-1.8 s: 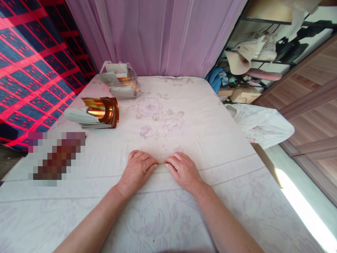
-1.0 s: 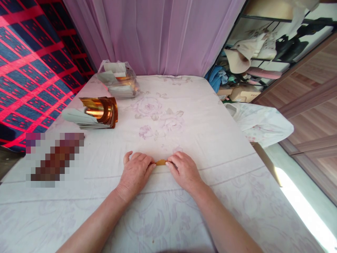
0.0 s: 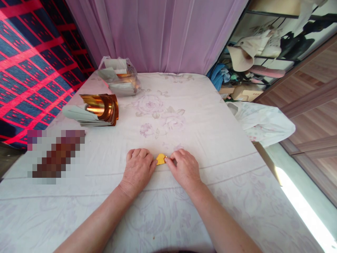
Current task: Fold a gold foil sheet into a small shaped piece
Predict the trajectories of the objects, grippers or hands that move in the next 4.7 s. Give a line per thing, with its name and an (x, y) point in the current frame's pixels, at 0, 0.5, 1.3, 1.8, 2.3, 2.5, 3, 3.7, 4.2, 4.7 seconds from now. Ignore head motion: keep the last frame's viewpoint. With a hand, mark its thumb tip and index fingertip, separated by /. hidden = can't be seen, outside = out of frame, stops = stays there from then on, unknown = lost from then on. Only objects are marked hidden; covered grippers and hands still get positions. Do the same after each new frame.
left hand: (156, 160)/(151, 164) (156, 160)/(151, 162) (158, 161)/(158, 159) (156, 160)/(159, 157) (158, 160)/(160, 155) (158, 160)/(160, 155) (157, 160)/(160, 154) (153, 160)/(160, 155) (154, 164)/(157, 156) (158, 163)/(155, 159)
right hand: (167, 157)/(171, 162) (167, 157)/(171, 162) (165, 160)/(169, 160) (173, 160)/(170, 157) (171, 161)/(161, 155) (170, 161)/(161, 155) (185, 166)/(172, 163) (173, 168)/(166, 164) stops

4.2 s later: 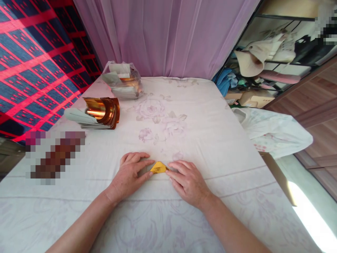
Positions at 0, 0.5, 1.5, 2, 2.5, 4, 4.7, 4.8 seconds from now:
left hand: (150, 171)/(155, 163) (154, 170)/(152, 166) (153, 166)/(158, 169) (153, 180)/(161, 177) (151, 181)/(161, 172) (149, 187)/(162, 176) stops
right hand: (172, 177)/(164, 173) (171, 177)/(163, 172) (174, 173)/(165, 172) (169, 177)/(165, 178) (168, 178)/(164, 178) (166, 169)/(166, 173) stops

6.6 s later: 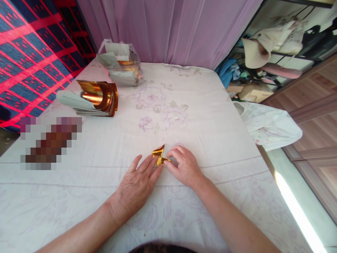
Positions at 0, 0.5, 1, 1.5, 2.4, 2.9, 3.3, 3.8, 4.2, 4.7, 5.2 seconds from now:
left hand: (153, 177)/(162, 166) (152, 176)/(160, 167) (150, 176)/(159, 169) (150, 174)/(156, 173) (157, 164)/(159, 161) (155, 159)/(164, 153) (155, 158)/(163, 149) (158, 170)/(159, 163) (161, 167)/(159, 164) (159, 164)/(158, 164) (157, 162)/(158, 162)
right hand: (167, 159)/(167, 159) (167, 160)/(167, 161) (168, 159)/(167, 160) (172, 159)/(167, 160) (184, 151)/(173, 145) (176, 155)/(165, 153) (176, 161)/(164, 157) (167, 165)/(163, 161) (174, 165)/(163, 160) (168, 163)/(164, 162) (167, 159)/(167, 161)

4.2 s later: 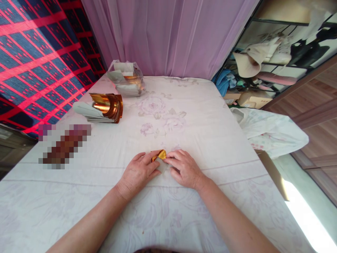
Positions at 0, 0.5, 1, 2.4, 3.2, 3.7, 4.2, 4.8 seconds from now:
left hand: (160, 169)/(158, 166) (158, 165)/(158, 166) (156, 164)/(158, 164) (158, 163)/(161, 161) (159, 164)/(163, 160) (159, 164)/(164, 160) (159, 163)/(164, 160) (156, 165)/(162, 163)
right hand: (173, 167)/(162, 162) (167, 165)/(163, 164) (166, 161)/(166, 163) (166, 161)/(166, 163) (171, 165)/(165, 162) (169, 166)/(165, 162) (167, 163)/(165, 162) (168, 163)/(165, 162)

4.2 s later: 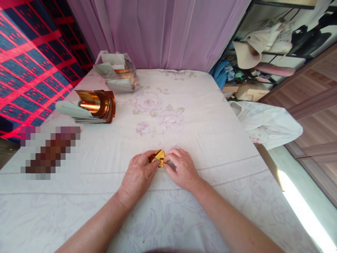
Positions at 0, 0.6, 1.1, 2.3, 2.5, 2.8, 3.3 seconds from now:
left hand: (157, 166)/(162, 161) (154, 168)/(161, 165) (155, 173)/(162, 166) (148, 179)/(152, 170) (149, 178)/(152, 169) (152, 181)/(159, 168) (150, 180)/(156, 171)

